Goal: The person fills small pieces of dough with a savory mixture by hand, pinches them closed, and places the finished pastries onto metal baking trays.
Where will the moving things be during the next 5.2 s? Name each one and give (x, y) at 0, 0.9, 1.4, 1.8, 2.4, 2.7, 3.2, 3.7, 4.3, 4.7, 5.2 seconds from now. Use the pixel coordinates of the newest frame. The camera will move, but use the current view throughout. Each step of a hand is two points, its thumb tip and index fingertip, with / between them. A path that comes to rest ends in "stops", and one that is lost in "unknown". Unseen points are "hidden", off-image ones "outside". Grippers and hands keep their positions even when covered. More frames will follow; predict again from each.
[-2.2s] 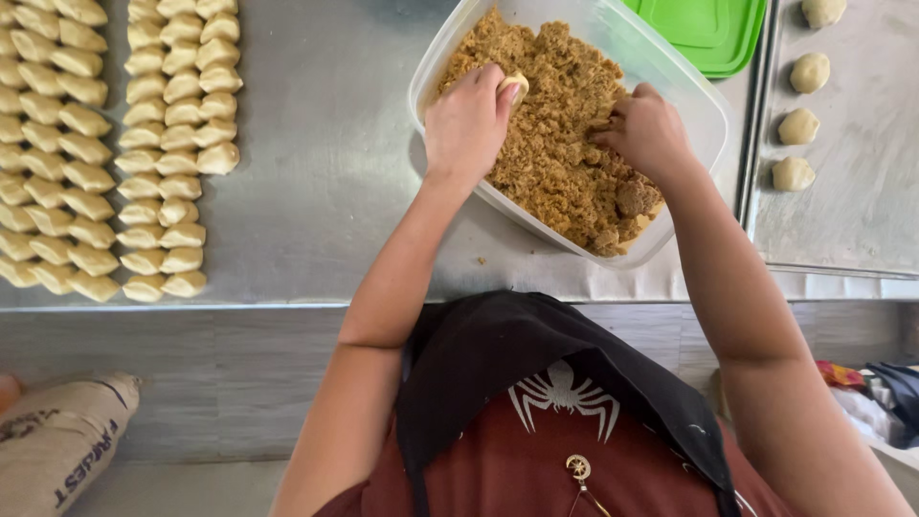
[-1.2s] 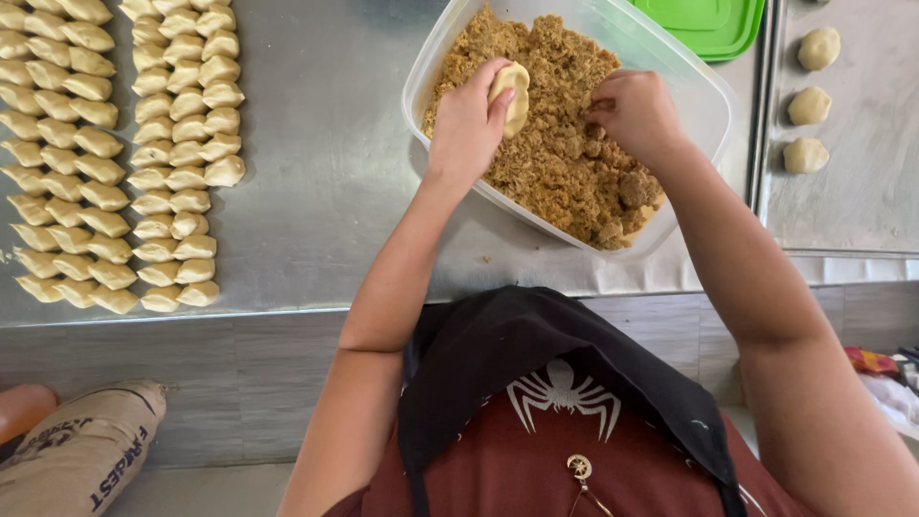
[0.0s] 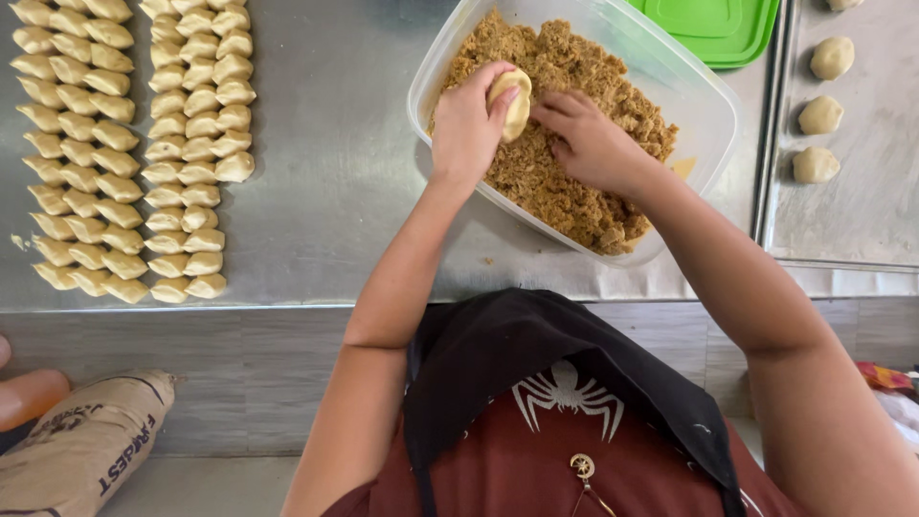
pale dough piece: (513, 103) (550, 104) (556, 89) (551, 113) (564, 99) (576, 104) (585, 101) (583, 142) (464, 206) (411, 228) (386, 231)
left hand: (518, 91)/(509, 68) (551, 104)/(554, 76) (541, 117)/(549, 78) (531, 100)/(550, 79) (540, 93)/(552, 74) (570, 106)/(576, 70) (571, 101)/(580, 72) (565, 134)/(575, 100) (489, 234)/(467, 143) (444, 252)/(420, 178) (401, 237)/(398, 202)
right hand: (563, 148)/(532, 112) (573, 129)/(558, 108) (551, 156)/(544, 102) (582, 152)/(555, 94) (578, 121)/(577, 73) (585, 114)/(588, 85) (593, 101)/(591, 83) (596, 134)/(601, 117) (501, 224)/(493, 162) (445, 201)/(455, 186) (411, 239)/(403, 197)

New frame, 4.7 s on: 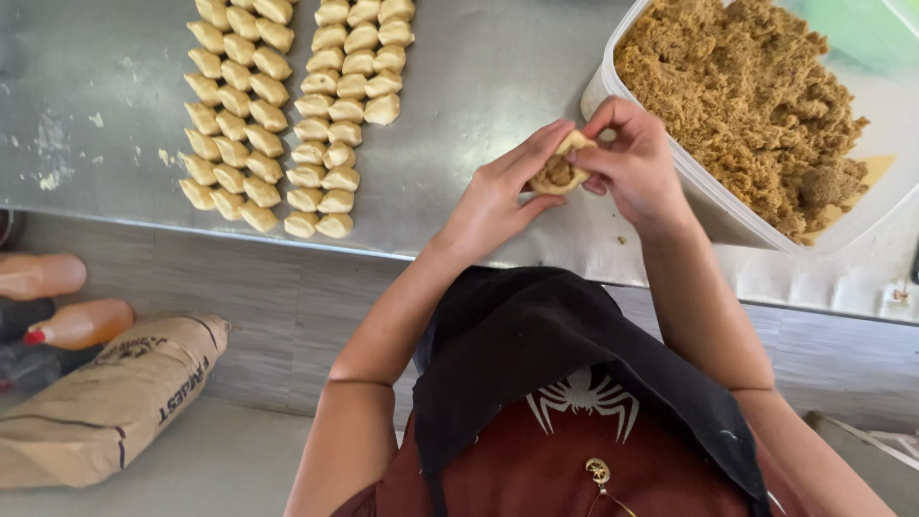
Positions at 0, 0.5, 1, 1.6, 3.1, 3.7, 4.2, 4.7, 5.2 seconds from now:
pale dough piece: (561, 165) (533, 165) (501, 146) (524, 164) (598, 160) outside stops
pale dough piece: (382, 109) (382, 109) (382, 109) (382, 109) (382, 109) (382, 109) (382, 109) (365, 114) (627, 147)
left hand: (566, 206)/(570, 122) (522, 188)/(532, 149) (508, 145)/(497, 134) (519, 167)/(523, 150) (440, 143)/(455, 140) (447, 139)/(458, 137) (395, 143)/(390, 131) (363, 120)/(343, 99) (543, 179)/(538, 158)
right hand: (574, 156)/(588, 142) (535, 189)/(538, 145) (520, 173)/(504, 141) (526, 170)/(523, 162) (600, 185)/(593, 153) (899, 247)/(907, 241) outside (541, 241)/(533, 218) (576, 194)/(590, 146)

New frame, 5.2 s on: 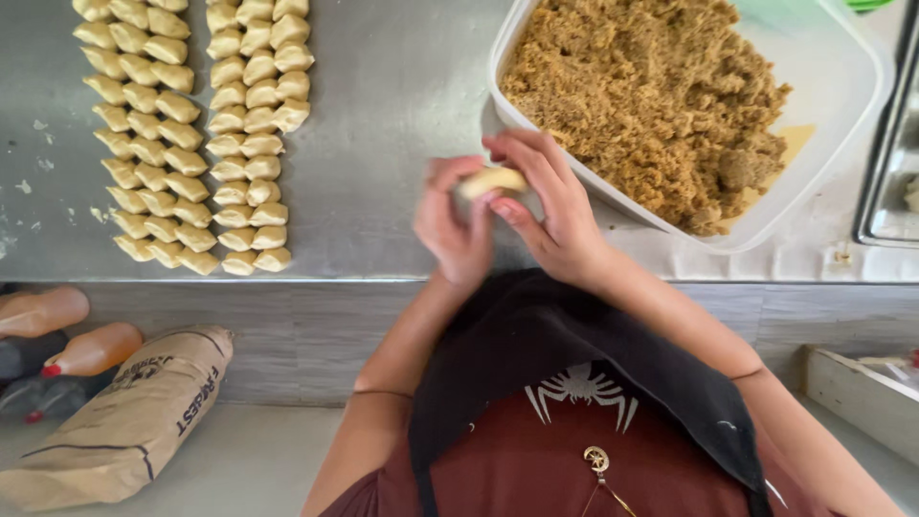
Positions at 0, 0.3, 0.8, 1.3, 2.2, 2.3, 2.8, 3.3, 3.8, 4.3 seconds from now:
pale dough piece: (491, 182) (588, 175) (565, 45) (621, 44) (698, 69) (699, 67) (650, 27) outside (643, 19) (645, 29)
clear plastic tub of brown filling: (686, 98) (686, 98) (686, 98) (643, 67) (676, 23) (680, 24) (685, 41) (689, 48) stops
left hand: (480, 184)/(470, 165) (569, 178)/(556, 161) (550, 54)/(544, 35) (603, 85)/(598, 66) (693, 98)/(688, 74) (692, 96)/(686, 73) (623, 48)/(626, 23) outside (616, 23)/(630, 8) (596, 19)/(621, 1)
right hand: (503, 202)/(510, 150) (589, 175)/(595, 166) (569, 57)/outside (547, 76)/outside (549, 34)/outside (558, 34)/outside (622, 40)/(634, 34) (641, 40)/(642, 51) outside (639, 65)/(624, 12)

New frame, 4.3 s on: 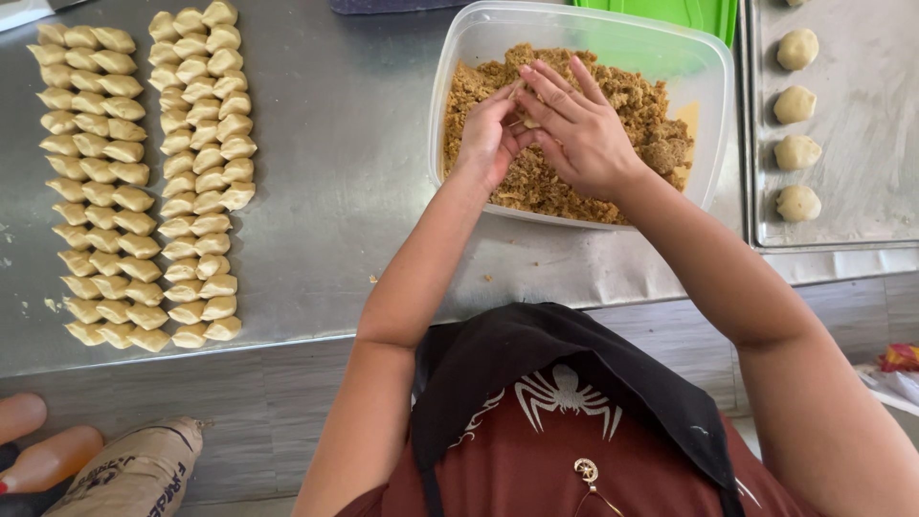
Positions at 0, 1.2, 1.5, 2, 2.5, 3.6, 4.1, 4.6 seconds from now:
pale dough piece: (528, 112) (556, 108) (549, 103) (556, 109) (488, 189) (436, 241) (431, 236) (409, 232)
left hand: (509, 95)/(529, 79) (545, 103)/(564, 82) (522, 100)/(542, 67) (540, 114)/(550, 75) (479, 205)/(471, 172) (430, 252)/(421, 235) (421, 243)/(415, 234) (378, 231)/(383, 223)
right hand: (542, 134)/(521, 94) (561, 107)/(566, 100) (580, 91)/(563, 80) (564, 105)/(566, 90) (502, 203)/(498, 167) (450, 252)/(431, 220) (438, 242)/(423, 237) (420, 247)/(403, 234)

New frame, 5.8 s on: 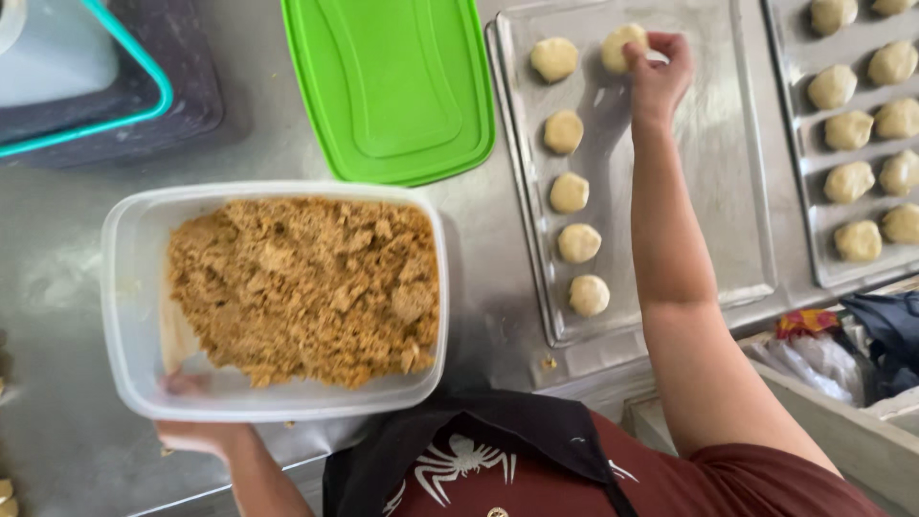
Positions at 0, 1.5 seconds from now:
clear plastic tub of brown filling: (276, 299) (222, 370)
left hand: (171, 377)/(183, 369) (49, 374)/outside
right hand: (630, 47)/(649, 37) (126, 485)/(102, 481)

